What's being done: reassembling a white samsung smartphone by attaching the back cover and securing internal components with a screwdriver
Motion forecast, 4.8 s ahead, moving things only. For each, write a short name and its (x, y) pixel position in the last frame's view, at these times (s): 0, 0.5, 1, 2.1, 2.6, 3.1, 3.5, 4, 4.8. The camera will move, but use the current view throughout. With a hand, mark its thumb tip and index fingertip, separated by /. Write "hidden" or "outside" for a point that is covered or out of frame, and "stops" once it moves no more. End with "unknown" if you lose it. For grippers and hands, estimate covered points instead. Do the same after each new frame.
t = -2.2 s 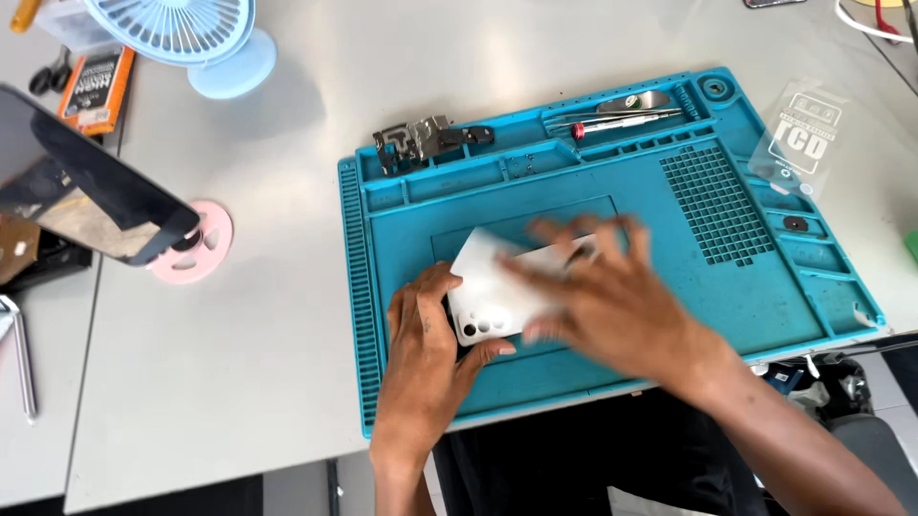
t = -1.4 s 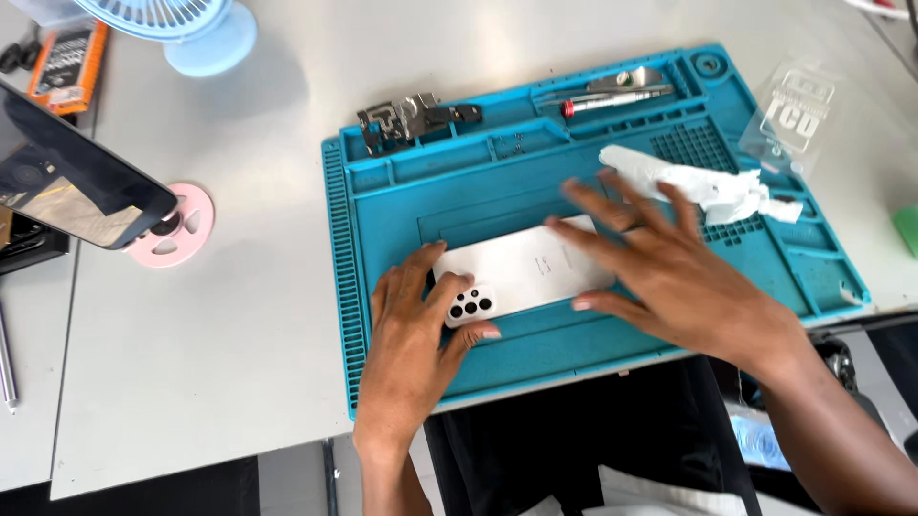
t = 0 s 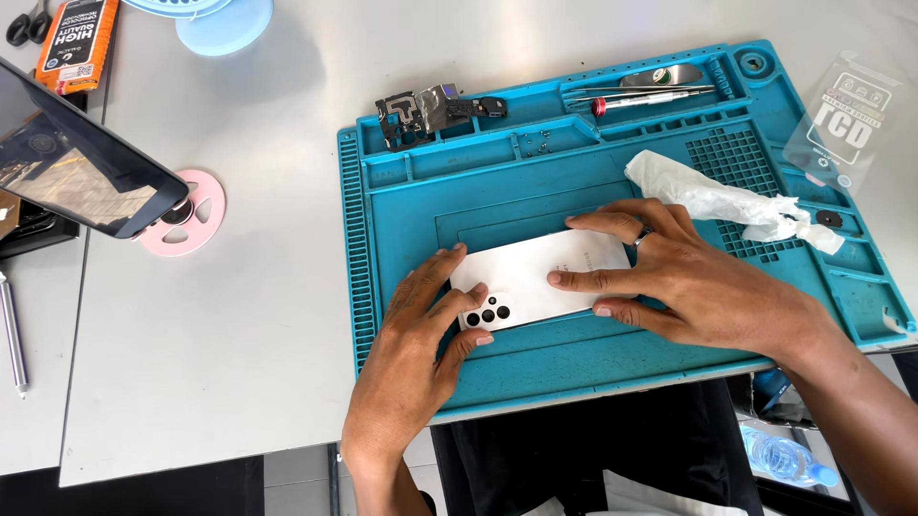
white phone back cover: (539, 280) (537, 279) (540, 280) (687, 164) (665, 157) stops
opened smartphone body: hidden hidden hidden (540, 283) (534, 287) (529, 289) (535, 283) (542, 277) (519, 284)
black motherboard cover plate: (422, 116) (422, 116) (422, 116) (422, 116) (410, 119) (389, 112) (519, 162) (552, 172) (492, 286)
left hand: (489, 332)/(487, 296) (486, 330)/(481, 300) (485, 334)/(493, 309) (485, 337)/(493, 287) (484, 338)/(477, 295) (484, 343)/(464, 290) (477, 338)/(495, 306) (474, 336)/(502, 297) (483, 338)/(454, 264)
right hand: (601, 314)/(550, 283) (602, 312)/(552, 278) (600, 323)/(550, 284) (740, 149)/(770, 75) (437, 123)/(417, 82) (396, 163)/(371, 99) (529, 214)/(490, 140) (558, 219)/(522, 151) (513, 333)/(477, 267)

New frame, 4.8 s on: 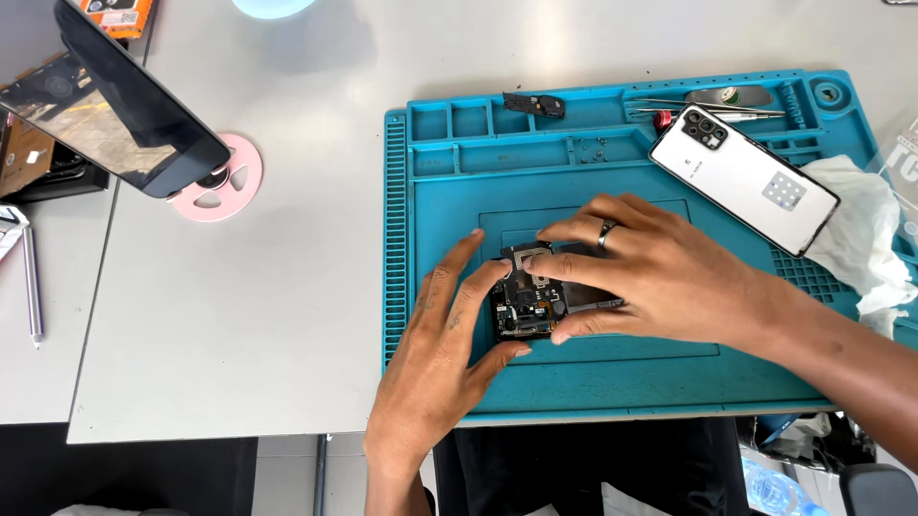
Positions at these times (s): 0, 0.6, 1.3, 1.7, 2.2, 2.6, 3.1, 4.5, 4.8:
opened smartphone body: (574, 294) (572, 291) (570, 290) (572, 290) (572, 291) (574, 290) (574, 289) (592, 289) (593, 292)
black motherboard cover plate: (545, 292) (533, 295) (529, 296) (531, 296) (531, 296) (531, 296) (528, 302) (550, 294) (550, 294)
small black speaker module: (534, 105) (534, 105) (534, 105) (534, 105) (534, 105) (534, 105) (534, 105) (534, 105) (517, 85)
left hand: (527, 345)/(509, 265) (509, 353)/(490, 318) (508, 351)/(496, 313) (473, 346)/(499, 339) (484, 338)/(501, 336) (482, 339)/(509, 332) (466, 321)/(517, 272) (489, 327)/(530, 269) (488, 331)/(533, 268)
right hand: (556, 343)/(530, 271) (537, 350)/(518, 285) (540, 355)/(518, 286) (543, 356)/(519, 291) (550, 332)/(513, 288) (551, 327)/(517, 284) (546, 332)/(504, 281) (604, 117)/(585, 95) (528, 98)/(517, 87)

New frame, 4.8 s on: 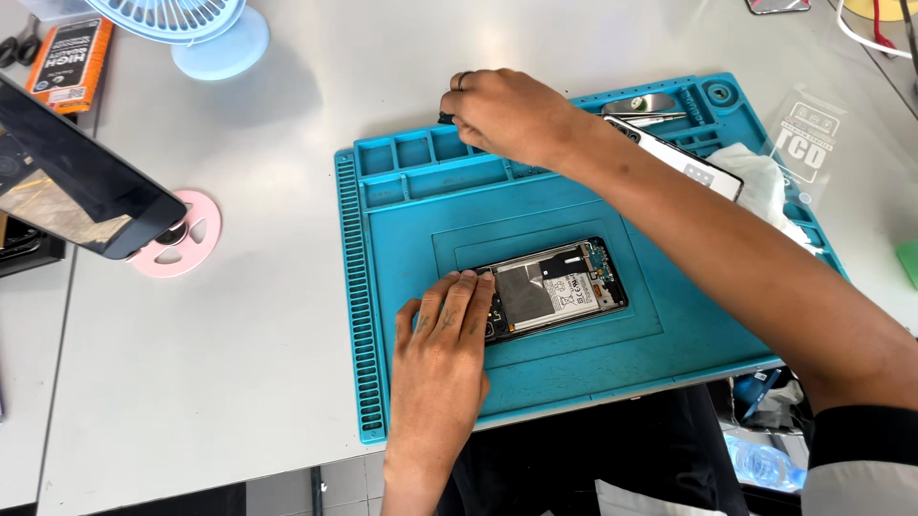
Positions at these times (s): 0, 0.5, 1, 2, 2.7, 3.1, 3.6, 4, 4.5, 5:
small black speaker module: (450, 116) (613, 263) (608, 268) (607, 272) (611, 272) (608, 276) (611, 272) stops
left hand: (453, 343)/(485, 277) (473, 323)/(486, 276) (471, 333)/(490, 275) (474, 327)/(489, 275) (477, 325)/(488, 275) (476, 326)/(487, 276) (479, 324)/(489, 274) (481, 324)/(490, 273) (482, 318)/(488, 272) (493, 325)/(490, 275)
right hand: (461, 126)/(451, 118) (615, 270)/(590, 235) (604, 275)/(589, 242) (606, 275)/(589, 248) (592, 268)/(588, 244) (584, 276)/(588, 244) (595, 280)/(594, 238) (611, 250)/(590, 243) (604, 235)/(574, 238) (598, 265)/(584, 239)

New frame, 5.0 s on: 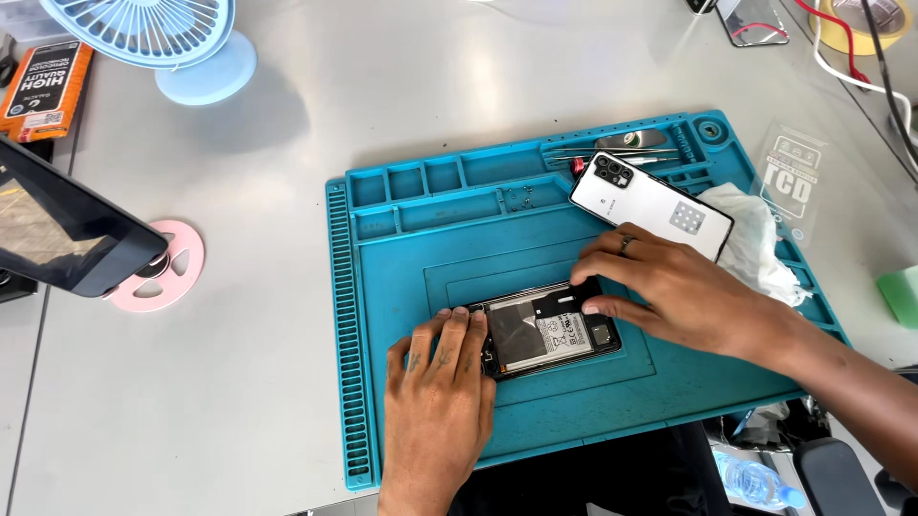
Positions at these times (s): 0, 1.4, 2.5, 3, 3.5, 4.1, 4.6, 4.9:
white phone back cover: (651, 206) (651, 206) (647, 216) (609, 92) (603, 98) stops
red-capped silver screwdriver: (585, 165) (585, 165) (585, 165) (585, 165) (614, 168) (545, 168) (513, 115) (510, 132)
left hand: (482, 366)/(479, 316) (481, 368)/(480, 315) (488, 360)/(482, 319) (487, 360)/(481, 318) (453, 368)/(481, 316) (523, 382)/(478, 319) stops
right hand: (588, 308)/(574, 282) (577, 279)/(568, 283) (635, 260)/(637, 183) (617, 129)/(591, 62) (604, 187)/(604, 182) (587, 160)/(560, 148) (516, 175)/(515, 56) (512, 184)/(508, 102)

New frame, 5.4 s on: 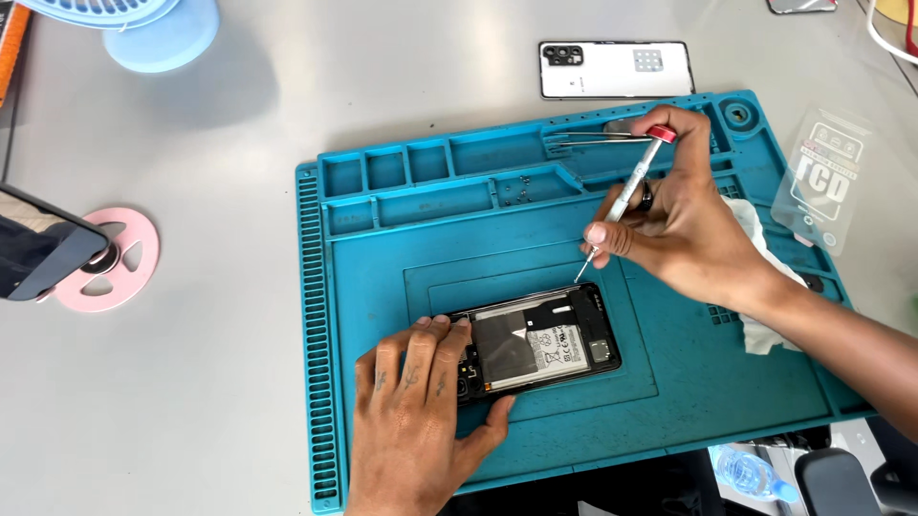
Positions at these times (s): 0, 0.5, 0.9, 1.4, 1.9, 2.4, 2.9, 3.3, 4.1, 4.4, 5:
opened smartphone body: (531, 341) (514, 348) (514, 346) (510, 348) (510, 351) (508, 347) (492, 376) (492, 364) (492, 369) (498, 361) (493, 372)
red-capped silver screwdriver: hidden hidden (819, 139) (623, 263) (553, 300) (449, 388) hidden hidden hidden hidden hidden
left hand: (509, 395)/(466, 327) (633, 441)/(610, 349) (649, 445)/(619, 352) (642, 435)/(611, 350) (633, 440)/(620, 355) (616, 433)/(612, 359) (518, 469)/(476, 385) (468, 437)/(435, 367) (440, 448)/(425, 412) (456, 428)/(422, 406) (428, 425)/(416, 411)
right hand: (587, 236)/(629, 142) (596, 254)/(637, 167) (597, 253)/(640, 170) (603, 334)/(583, 259) (614, 292)/(593, 242) (589, 280)/(605, 271) (479, 344)/(510, 299) (473, 350)/(489, 320) (474, 380)/(480, 295) (472, 365)/(447, 318) (458, 324)/(473, 253)

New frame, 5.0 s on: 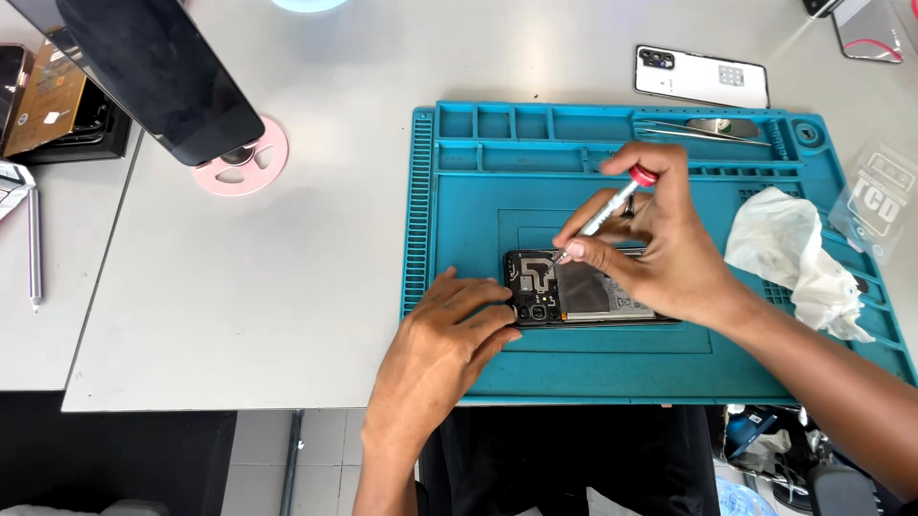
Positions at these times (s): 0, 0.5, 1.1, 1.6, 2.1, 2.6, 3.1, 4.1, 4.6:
opened smartphone body: (594, 287) (594, 279) (588, 275) (590, 275) (594, 277) (591, 279) (593, 277) (613, 277) (606, 279)
red-capped silver screwdriver: (604, 214) (568, 261) (569, 246) (583, 255) (586, 253) (592, 252) (616, 189) (658, 132) (591, 198)
left hand: (517, 334)/(511, 318) (511, 350)/(521, 320) (498, 333)/(508, 310) (499, 342)/(524, 324) (509, 340)/(528, 326) (510, 357)/(528, 325) (502, 352)/(522, 318) (516, 349)/(537, 323) (526, 343)/(536, 327)
right hand: (570, 242)/(609, 173) (539, 287)/(576, 231) (548, 271)/(580, 219) (563, 285)/(591, 226) (564, 284)/(587, 225) (573, 280)/(592, 223) (582, 213)/(628, 149) (619, 142)/(694, 93) (560, 227)/(610, 167)

